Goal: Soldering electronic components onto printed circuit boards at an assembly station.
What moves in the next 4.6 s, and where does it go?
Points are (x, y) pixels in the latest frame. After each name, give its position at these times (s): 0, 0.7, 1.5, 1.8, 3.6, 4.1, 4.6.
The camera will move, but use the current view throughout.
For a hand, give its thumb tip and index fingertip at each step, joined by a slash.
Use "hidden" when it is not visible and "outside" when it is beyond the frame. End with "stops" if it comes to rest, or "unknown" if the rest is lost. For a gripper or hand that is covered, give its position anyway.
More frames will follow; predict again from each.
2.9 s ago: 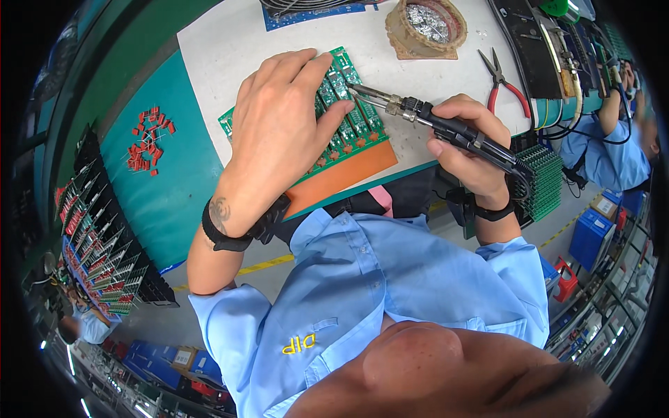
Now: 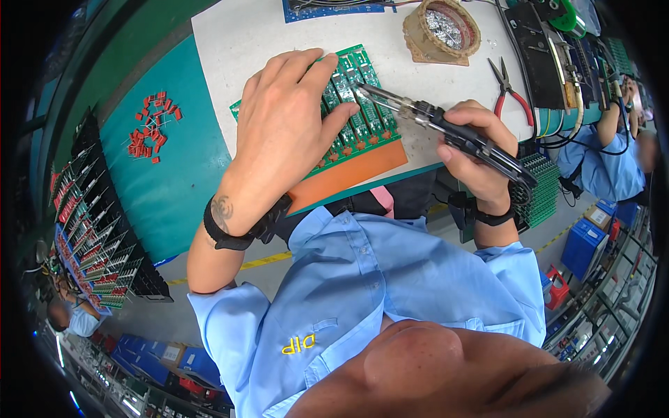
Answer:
black soldering iron with solder feeder: (447, 127) (446, 137) hidden hidden (419, 137) (417, 138) (431, 143)
left hand: (343, 106)/(330, 60) (339, 108)/(325, 61) (331, 110)/(318, 67) unknown

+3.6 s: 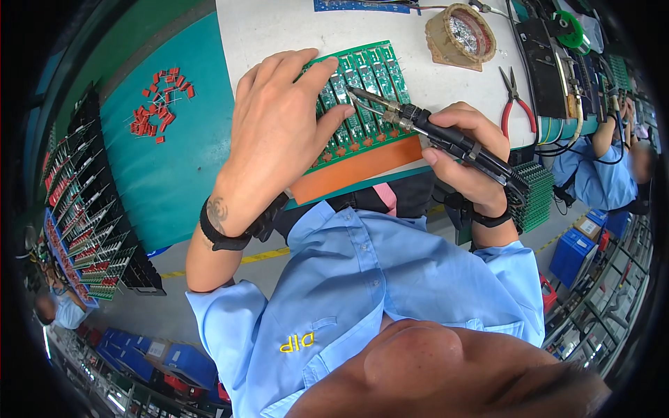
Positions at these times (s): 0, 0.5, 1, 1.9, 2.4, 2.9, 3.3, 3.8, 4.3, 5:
black soldering iron with solder feeder: (437, 134) (434, 134) (448, 140) (426, 134) (425, 135) (430, 142) (414, 135) (414, 135) (420, 137) (403, 136)
right hand: (424, 156)/(433, 118) (422, 155)/(429, 120) (435, 163)/(446, 126) (414, 154)/(420, 121) (414, 158)/(422, 120) (416, 165)/(424, 127) (404, 158)/(410, 121) (403, 157)/(408, 120) (408, 161)/(415, 123) (394, 160)/(396, 123)

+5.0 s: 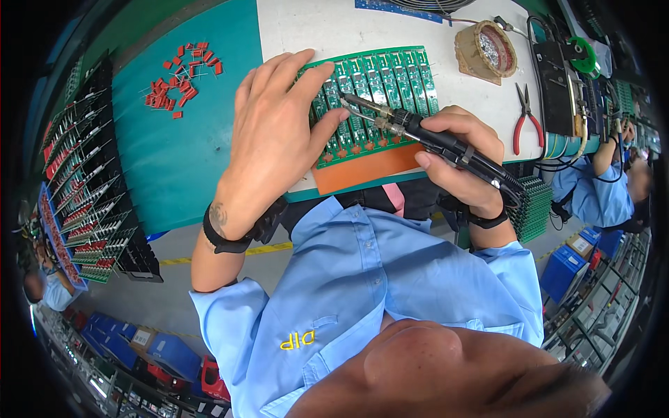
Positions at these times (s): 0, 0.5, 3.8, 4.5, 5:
black soldering iron with solder feeder: (430, 137) hidden (423, 142) (407, 135) (407, 135)
left hand: (331, 111)/(326, 68) (333, 112)/(325, 72) (319, 116)/(308, 71) (310, 122)/(299, 80) unknown

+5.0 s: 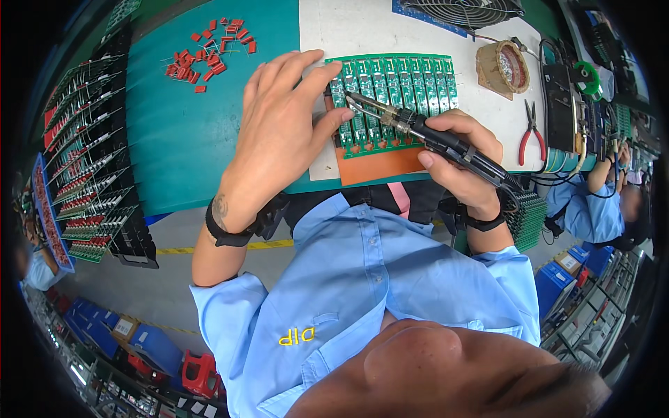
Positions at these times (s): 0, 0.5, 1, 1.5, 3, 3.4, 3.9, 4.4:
black soldering iron with solder feeder: (432, 136) (431, 136) (436, 138) (527, 131) (494, 168) (488, 167) stops
green circuit board panel: (392, 102) (392, 102) (392, 103) (392, 101) (388, 88) (377, 85) stops
flat orange support plate: (394, 166) (394, 165) (393, 164) (397, 160) (354, 133) (342, 131) stops
right hand: (420, 157)/(428, 122) (420, 157)/(428, 122) (425, 159)/(433, 122) (514, 132)/(528, 119) (481, 182)/(493, 157) (477, 182)/(486, 155) stops

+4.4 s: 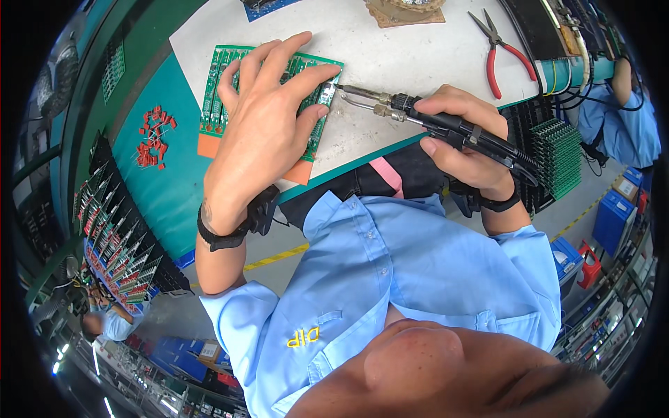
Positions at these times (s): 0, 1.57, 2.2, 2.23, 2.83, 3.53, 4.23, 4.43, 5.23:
black soldering iron with solder feeder: (433, 121) (445, 61) (436, 62) (436, 62) (436, 64) (435, 74) (428, 95) (426, 97) (399, 109)
green circuit board panel: (271, 99) (257, 95) (257, 95) (257, 95) (257, 95) (257, 95) (257, 95) (257, 92) (247, 91)
flat orange support plate: (255, 159) (220, 141) (220, 141) (220, 141) (220, 141) (220, 141) (220, 141) (216, 137) (196, 117)
green circuit board panel: (113, 71) (113, 71) hidden hidden hidden (160, 157) (161, 165) stops
left hand: (310, 108)/(332, 73) (212, 156)/(162, 123) (128, 56)/(112, 65) (129, 56)/(112, 64) (88, 71)/(96, 66) (147, 202)/(149, 188) (272, 170)/(223, 145) (262, 169)/(221, 147) (230, 140)/(205, 117)
right hand: (427, 144)/(419, 107) (421, 83)/(435, 38) (421, 93)/(432, 47) (420, 93)/(431, 48) (412, 91)/(425, 47) (415, 93)/(421, 52) (412, 126)/(417, 76) (410, 129)/(415, 79) (396, 141)/(394, 96)

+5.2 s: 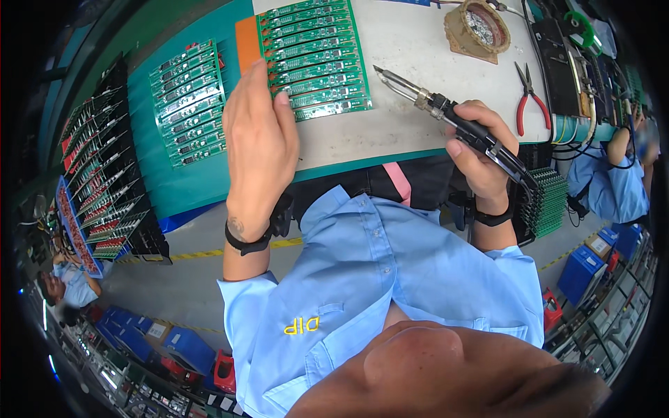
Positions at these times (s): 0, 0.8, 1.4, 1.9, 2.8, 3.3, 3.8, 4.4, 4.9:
black soldering iron with solder feeder: (455, 120) (445, 142) (436, 137) (436, 133) (436, 125) (437, 115) (434, 113) (501, 102) (431, 101)
left hand: (282, 99)/(265, 67) (286, 95)/(261, 63) (303, 114)/(283, 82) (304, 113)/(283, 82) unknown
right hand: (445, 146)/(453, 108) (435, 165)/(436, 128) (431, 156)/(426, 122) unknown

